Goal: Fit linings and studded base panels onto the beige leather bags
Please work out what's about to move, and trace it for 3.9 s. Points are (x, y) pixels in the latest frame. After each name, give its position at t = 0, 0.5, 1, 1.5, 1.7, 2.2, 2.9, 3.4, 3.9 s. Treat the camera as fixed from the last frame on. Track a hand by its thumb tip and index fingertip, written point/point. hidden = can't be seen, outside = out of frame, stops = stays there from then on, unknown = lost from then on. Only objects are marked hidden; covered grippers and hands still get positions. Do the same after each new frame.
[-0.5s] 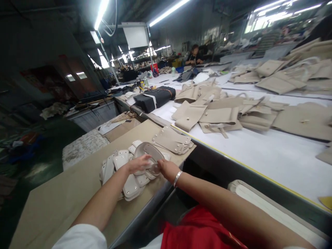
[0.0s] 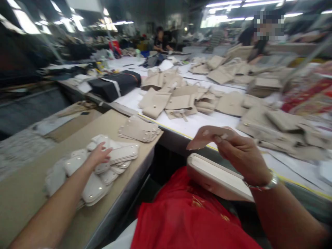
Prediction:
studded beige base panel: (212, 136) (251, 177) (231, 176) (225, 174) (225, 174) (228, 174) (227, 174) (225, 174) (224, 174)
left hand: (113, 148)/(105, 143) (219, 180)/(218, 180) (212, 165)/(205, 155) (210, 161)/(202, 152) (208, 163)/(200, 153) (250, 200)/(254, 178) (254, 201)/(256, 186) stops
right hand: (215, 140)/(214, 147) (303, 176)/(296, 177) (273, 196)/(269, 206) (262, 192)/(262, 201) (261, 192)/(262, 201) stops

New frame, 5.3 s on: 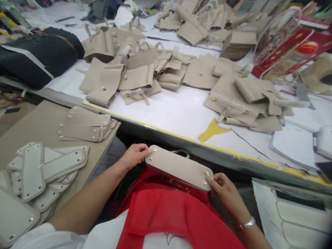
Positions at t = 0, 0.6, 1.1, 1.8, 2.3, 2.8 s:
studded beige base panel: (179, 168) (179, 169) (178, 170) (177, 166) (171, 166) (176, 167)
left hand: (153, 151)/(148, 155) (153, 154)/(147, 158) (153, 155)/(146, 158) (151, 155)/(145, 157) (152, 157)/(144, 156) (151, 157)/(146, 152)
right hand: (206, 176)/(212, 181) (207, 177)/(212, 181) (197, 163)/(203, 156) (149, 164)/(154, 150) (159, 172)/(165, 149) (161, 172)/(165, 153)

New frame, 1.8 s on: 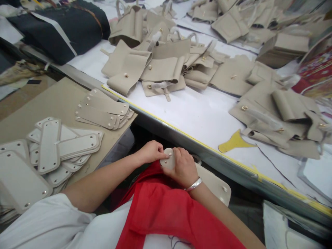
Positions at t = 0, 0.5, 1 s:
studded beige base panel: (197, 176) (190, 174) (194, 176)
right hand: (165, 165)/(172, 152) (175, 177)/(184, 154) (176, 177)/(184, 158)

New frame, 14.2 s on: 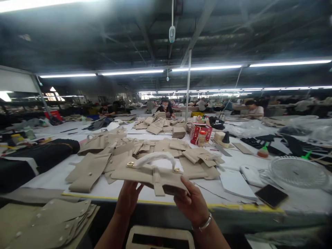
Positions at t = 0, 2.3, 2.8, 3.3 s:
beige leather bag shell with wrapped handle: (153, 176) outside outside (163, 236)
left hand: (129, 179)/(133, 172) (177, 227)/(180, 231) outside (151, 192)/(146, 194)

